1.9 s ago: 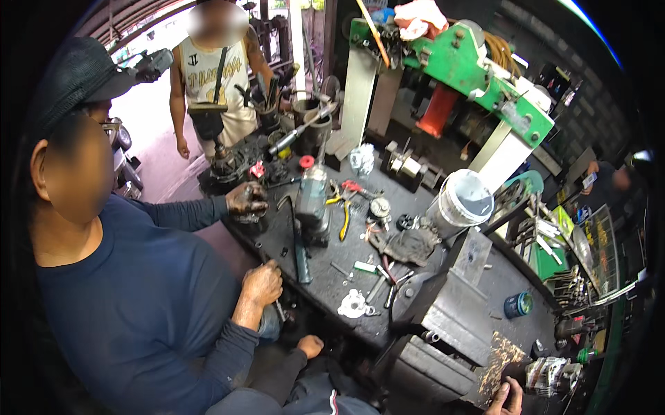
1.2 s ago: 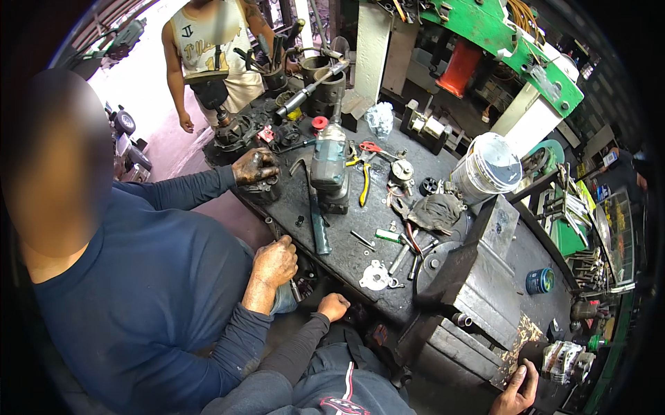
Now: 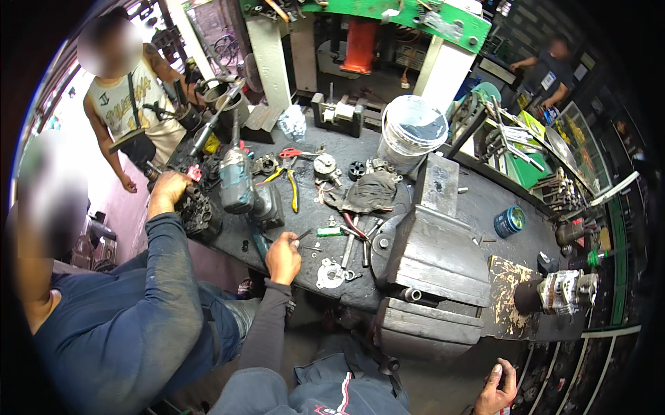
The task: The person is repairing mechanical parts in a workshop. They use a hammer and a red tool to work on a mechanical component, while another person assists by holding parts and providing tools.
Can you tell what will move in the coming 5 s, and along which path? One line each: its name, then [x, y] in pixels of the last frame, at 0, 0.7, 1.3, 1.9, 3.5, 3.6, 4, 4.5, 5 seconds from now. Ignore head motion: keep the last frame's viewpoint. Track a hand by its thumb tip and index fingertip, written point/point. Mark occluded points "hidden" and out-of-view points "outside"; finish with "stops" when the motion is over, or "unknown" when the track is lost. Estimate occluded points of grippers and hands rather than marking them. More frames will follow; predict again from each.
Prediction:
red impact driver: hidden [460, 248] [460, 248] hidden [494, 288] [499, 297] [522, 326] [525, 343] [546, 336]
thin metal punch: [303, 234] [415, 276] [491, 301] stops
left hand: [294, 242]/[293, 239] [460, 345]/[462, 339] [483, 306]/[479, 298] [458, 215]/[454, 204] [456, 322]/[454, 311] [458, 322]/[456, 311] [480, 333]/[481, 325] [488, 348]/[490, 343] [519, 345]/[519, 340]
right hand: [497, 365]/[500, 359] [484, 391]/[486, 387] [518, 381]/[517, 377] [528, 350]/[526, 347] [497, 277]/[492, 282] [506, 287]/[500, 293] [530, 323]/[515, 320] [528, 344]/[516, 339] [544, 344]/[536, 334]

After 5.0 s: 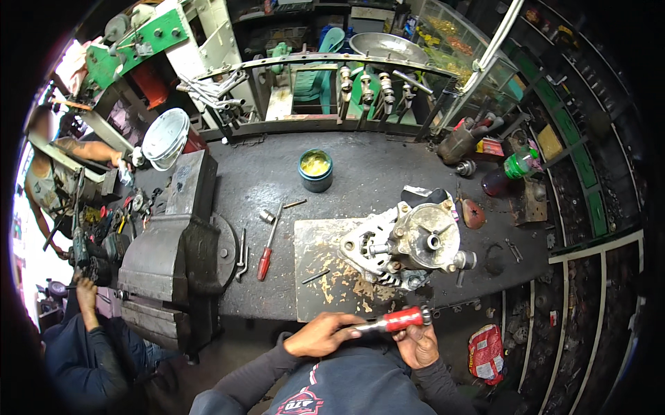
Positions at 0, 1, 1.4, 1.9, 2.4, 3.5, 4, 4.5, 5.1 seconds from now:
red impact driver: [400, 320] [438, 288] [426, 280] [417, 240] hidden hidden hidden hidden hidden
thin metal punch: [315, 276] [302, 279] [340, 278] [312, 317] [284, 360] [255, 370] hidden hidden hidden
left hand: [359, 333]/[366, 323] [303, 284]/[296, 280] [340, 283]/[336, 268] [323, 316]/[316, 310] [288, 360]/[283, 360] outside [183, 386]/[186, 388] [139, 292]/[137, 290] [128, 329]/[128, 328]
right hand: [415, 326]/[406, 308] [432, 297]/[434, 291] [422, 289]/[424, 280] [415, 248]/[421, 232] [461, 218]/[464, 211] [214, 395]/[215, 388] [203, 333]/[209, 335] [195, 294]/[209, 298] [191, 337]/[199, 348]

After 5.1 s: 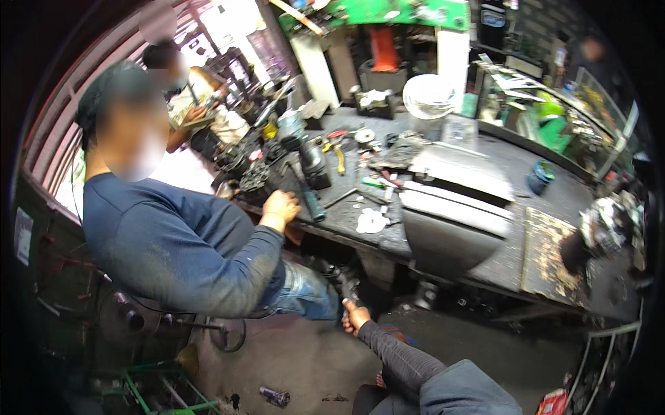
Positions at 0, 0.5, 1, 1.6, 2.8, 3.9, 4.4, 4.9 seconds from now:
ball-peen hammer: [348, 290] [457, 399] [572, 354] [612, 325] hidden hidden [645, 193] hidden
thin metal punch: hidden hidden [535, 301] [618, 208] stops
left hand: [282, 254]/[280, 254] [347, 392]/[344, 391] [541, 303]/[537, 298] [618, 215]/[619, 206] stops
right hand: [344, 299]/[346, 314] outside [563, 381]/[564, 375] [599, 343]/[599, 344] unknown

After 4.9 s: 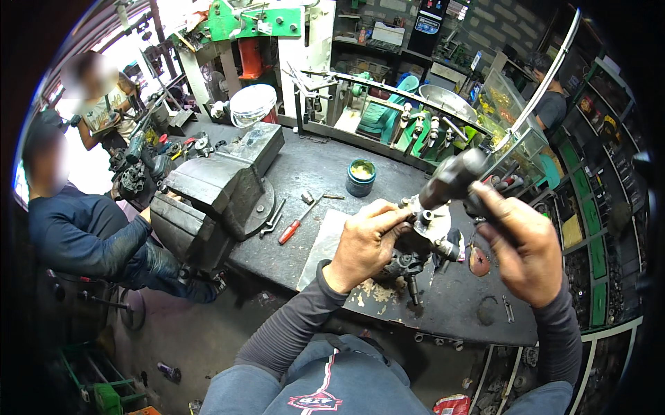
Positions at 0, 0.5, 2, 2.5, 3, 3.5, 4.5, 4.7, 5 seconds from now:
ball-peen hammer: [462, 187] [502, 139] [484, 297] [438, 342] [453, 341] [455, 294] [460, 298] stops
black rag with pink and white patch: [455, 245] [455, 245] [455, 245] [455, 245] [461, 245] [420, 312] [405, 299] [398, 302] [410, 297]
left hand: [405, 228]/[411, 212] [403, 228]/[410, 213] [357, 260]/[355, 246] [419, 282]/[413, 258] [445, 238]/[443, 234] [392, 296]/[396, 301] [389, 304]/[388, 287] [387, 301]/[384, 292] [393, 300]/[389, 288]
right hand: [487, 227]/[481, 178] [504, 214]/[509, 159] [477, 321]/[480, 310] [432, 360]/[435, 354] [447, 357]/[455, 346] [455, 310]/[463, 296] [429, 271]/[441, 258] [415, 280]/[430, 270] [435, 268]/[436, 263]

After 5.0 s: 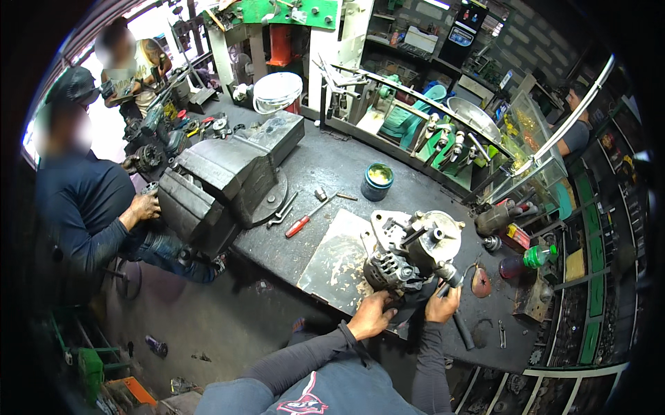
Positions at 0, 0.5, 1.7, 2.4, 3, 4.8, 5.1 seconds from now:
red impact driver: hidden hidden [284, 277] [280, 245] [245, 250] [167, 164] [171, 168]
black rag with pink and white patch: [409, 309] [393, 309] [302, 298] [326, 263] [288, 270] [190, 203] [193, 210]
left hand: [392, 309]/[389, 297] [372, 309]/[374, 295] [291, 262]/[310, 256] [310, 243]/[313, 246] [288, 258]/[290, 249] [184, 166]/[202, 158] [179, 201]/[214, 178]
right hand: [438, 284]/[440, 278] [412, 286]/[419, 276] [315, 313]/[317, 299] [313, 287]/[323, 268] [280, 294]/[283, 269] [218, 239]/[217, 227] [218, 240]/[217, 227]

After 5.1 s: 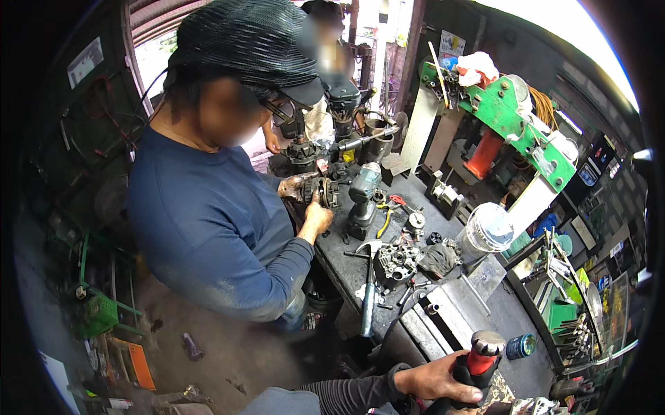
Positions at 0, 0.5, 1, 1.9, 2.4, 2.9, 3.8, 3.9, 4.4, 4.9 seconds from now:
red impact driver: [482, 358] [471, 347] [489, 359] [437, 321] [432, 324] [445, 335] [460, 349] [462, 350] [463, 348] [467, 342]
black rag with pink and white patch: [462, 389] [461, 386] [474, 388] [441, 356] [437, 356] [446, 367] [438, 374] [439, 373] [441, 369] [447, 367]
left hand: [479, 395]/[493, 368] [494, 357]/[489, 318] [483, 392]/[497, 350] [454, 324]/[444, 302] [450, 329]/[442, 309] [454, 330]/[438, 278] [348, 236]/[325, 213] [347, 239]/[323, 215] [345, 256]/[321, 230] [348, 262]/[322, 235]
right hand: [440, 397]/[442, 385] [431, 397]/[435, 385] [435, 391]/[440, 378] [427, 380]/[436, 366] [424, 386]/[436, 368] [421, 397]/[439, 379] [426, 405]/[450, 395] [428, 404]/[450, 392] [432, 399]/[448, 384] [435, 401]/[458, 383]

